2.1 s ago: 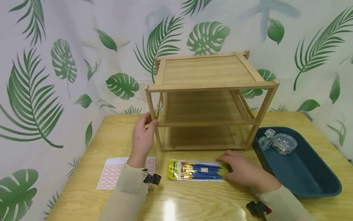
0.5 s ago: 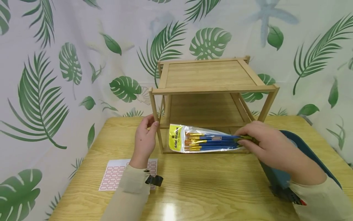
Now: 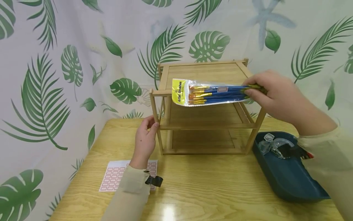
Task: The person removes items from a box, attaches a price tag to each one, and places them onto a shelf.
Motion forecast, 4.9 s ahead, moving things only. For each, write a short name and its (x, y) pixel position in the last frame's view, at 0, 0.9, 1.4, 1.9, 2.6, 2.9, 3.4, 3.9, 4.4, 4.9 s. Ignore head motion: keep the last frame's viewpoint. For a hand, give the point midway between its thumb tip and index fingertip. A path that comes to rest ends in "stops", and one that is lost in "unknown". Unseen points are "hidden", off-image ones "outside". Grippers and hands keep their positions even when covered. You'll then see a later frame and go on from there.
pack of blue paintbrushes: (220, 93) (209, 78) stops
left hand: (164, 118) (165, 118) (165, 118) (165, 119) (165, 119) (165, 119) (162, 121) (169, 125) (200, 134) (228, 140)
right hand: (244, 92) (226, 75) (228, 76) (230, 79) (240, 89) (249, 97) (281, 118) (307, 138) (311, 146) (311, 149)

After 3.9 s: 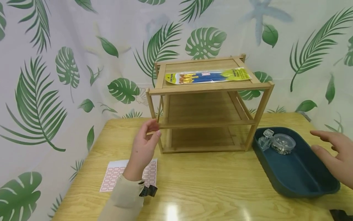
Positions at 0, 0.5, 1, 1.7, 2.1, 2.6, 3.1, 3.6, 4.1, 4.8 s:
small clear glass bottle: (265, 140) (265, 140) (265, 140) (265, 140) (265, 140) (271, 139) (271, 140) (271, 139) (274, 140) (280, 145)
left hand: (167, 124) (198, 132) (227, 137) (261, 142) (269, 139) (274, 137) (273, 137) (277, 131) (275, 131) (280, 134)
right hand: (307, 133) (310, 141) (311, 144) (310, 150) (311, 151) stops

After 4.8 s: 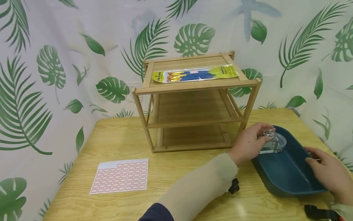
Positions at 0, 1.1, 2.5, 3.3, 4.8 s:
small clear glass bottle: (269, 142) (217, 153) (195, 158) stops
left hand: (269, 131) (223, 141) (201, 146) (200, 145) (174, 146)
right hand: (302, 147) (302, 146) (302, 146) (302, 145) (207, 142)

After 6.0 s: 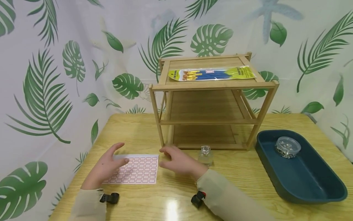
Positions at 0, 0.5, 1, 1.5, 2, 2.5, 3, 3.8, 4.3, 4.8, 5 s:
sheet of red-bordered labels: (133, 169) (133, 169) (133, 168) (134, 171) (138, 173) (156, 161) (175, 158) (174, 165) (169, 162) (173, 159) (176, 161)
left hand: (137, 147) (135, 155) (135, 156) (137, 158) (140, 158) (153, 153) (173, 149) (181, 150) (183, 151) (184, 149) (185, 148)
right hand: (167, 152) (162, 154) (163, 158) (164, 160) (165, 159) (172, 153) (193, 145) (182, 148) (182, 147) (186, 145) (187, 144)

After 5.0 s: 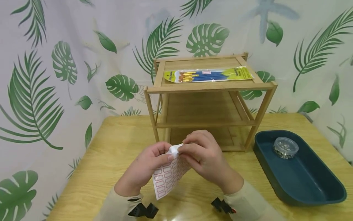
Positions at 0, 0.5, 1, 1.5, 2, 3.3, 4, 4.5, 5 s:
sheet of red-bordered labels: (173, 169) (175, 173) (177, 174) (178, 173) (177, 174) (136, 173) stops
small price sticker: hidden (179, 154) (180, 155) (181, 156) (182, 152) (193, 152) (192, 157) (192, 162) (193, 165)
left hand: (182, 152) (180, 153) (179, 152) (177, 152) (178, 155) (135, 157) (167, 150) (193, 158) (194, 161)
right hand: (185, 149) (186, 150) (187, 151) (188, 150) (189, 149) (198, 145) (198, 151) (198, 156) (199, 159)

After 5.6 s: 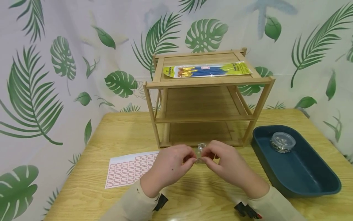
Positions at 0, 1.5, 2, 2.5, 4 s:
left hand: (200, 156) (202, 146) (204, 149) stops

